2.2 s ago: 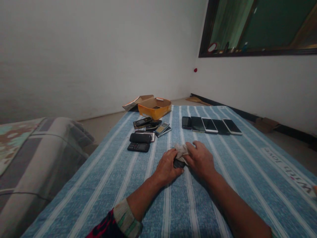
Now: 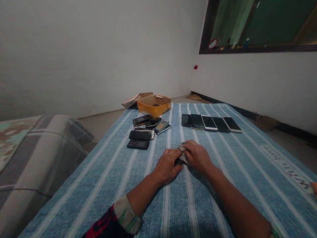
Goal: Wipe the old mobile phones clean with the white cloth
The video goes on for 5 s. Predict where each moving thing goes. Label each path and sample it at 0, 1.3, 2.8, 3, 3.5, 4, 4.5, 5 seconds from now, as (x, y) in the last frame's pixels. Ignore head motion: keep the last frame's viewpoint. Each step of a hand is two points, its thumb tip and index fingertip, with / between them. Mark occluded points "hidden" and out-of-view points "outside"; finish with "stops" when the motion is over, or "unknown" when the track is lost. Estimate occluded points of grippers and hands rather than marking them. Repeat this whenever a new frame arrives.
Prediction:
black mobile phone: (179, 160) (179, 160) (180, 154) (177, 155) (178, 155) (179, 155) (176, 156) (179, 151)
white cloth: (183, 155) (185, 154) (184, 146) (179, 148) (181, 143) (182, 144) (176, 148) (174, 149)
left hand: (180, 167)/(186, 157) (181, 167)/(186, 153) (181, 166)/(176, 143) (180, 166)/(175, 141) (180, 166)/(174, 141) (180, 166)/(174, 141) (180, 165)/(175, 141) (179, 162)/(172, 140)
right hand: (185, 150)/(182, 152) (187, 148)/(187, 151) (184, 151)/(182, 151) (181, 153)/(179, 152) (182, 151)/(179, 148) (182, 151)/(180, 149) (179, 153)/(177, 152) (177, 155)/(174, 153)

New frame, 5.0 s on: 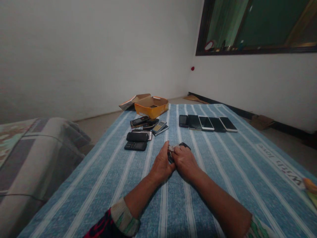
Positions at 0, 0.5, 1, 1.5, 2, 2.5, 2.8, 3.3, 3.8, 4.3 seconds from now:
white cloth: (171, 149) (171, 150) (170, 149) (180, 142) (181, 142) (184, 141) stops
right hand: (175, 156)/(172, 154) (172, 158)/(171, 157) (173, 155)/(171, 154) (180, 148)/(178, 146) (182, 146)/(180, 144) (183, 146)/(181, 144) stops

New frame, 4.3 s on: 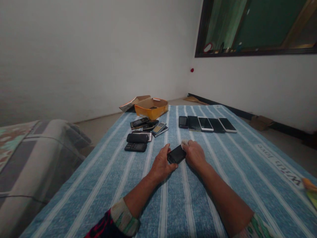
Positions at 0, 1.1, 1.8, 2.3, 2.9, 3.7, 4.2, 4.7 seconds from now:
white cloth: (185, 143) (191, 147) (193, 150) (193, 149) (191, 149) (188, 154) (183, 157) (182, 157)
left hand: (176, 166)/(171, 144) (177, 167)/(175, 143) (178, 167)/(175, 143) (178, 167)/(176, 144) (177, 167)/(176, 145) stops
right hand: (184, 147)/(182, 146) (190, 152)/(187, 147) (193, 154)/(190, 150) (193, 155)/(190, 151) (194, 156)/(190, 151) (189, 161)/(186, 157) (186, 163)/(183, 159) (185, 163)/(182, 161)

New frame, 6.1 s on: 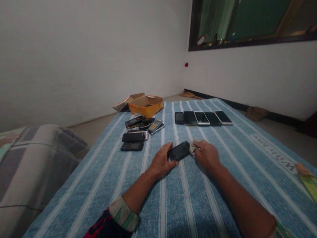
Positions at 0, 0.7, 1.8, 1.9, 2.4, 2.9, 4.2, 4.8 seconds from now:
black mobile phone: (180, 151) (179, 150) (178, 152) (179, 152) (179, 150) (178, 150) (182, 146) (183, 146)
white cloth: (193, 149) (179, 153) (191, 150) (191, 149) (178, 156) (179, 153) (172, 151) (171, 151)
right hand: (198, 150)/(192, 146) (181, 161)/(178, 159) (189, 146)/(187, 139) (188, 147)/(188, 138) (183, 159)/(179, 160) (182, 157)/(180, 156) (174, 158)/(170, 157) (172, 157)/(169, 153)

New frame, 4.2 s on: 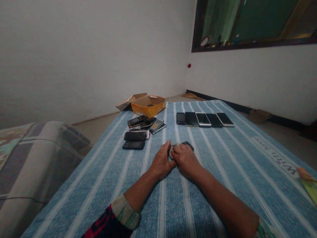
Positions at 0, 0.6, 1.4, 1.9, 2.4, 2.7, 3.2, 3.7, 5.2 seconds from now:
black mobile phone: (183, 146) (184, 146) (184, 146) (177, 152) (180, 149) (180, 151) (181, 149) (181, 149) (184, 148)
white cloth: (173, 151) (172, 150) (173, 149) (183, 145) (180, 151) (190, 148) (182, 153) (181, 155) (174, 155)
right hand: (175, 158)/(171, 156) (173, 157)/(170, 153) (173, 156)/(169, 152) (184, 151)/(182, 148) (180, 158)/(179, 158) (189, 155)/(188, 155) (181, 162)/(180, 163) (181, 160)/(180, 161) (175, 159)/(173, 159)

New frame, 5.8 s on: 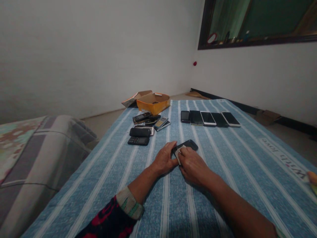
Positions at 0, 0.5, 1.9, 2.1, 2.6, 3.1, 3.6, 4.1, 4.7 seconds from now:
white cloth: (179, 153) (179, 153) (190, 148) (189, 149) (183, 151) (177, 147) stops
right hand: (182, 164)/(178, 159) (181, 158)/(179, 158) (193, 153)/(191, 154) (192, 153)/(190, 155) (187, 154)/(185, 156) (180, 153)/(178, 153) (180, 151)/(179, 151) (181, 151)/(179, 151) (178, 154)/(175, 152)

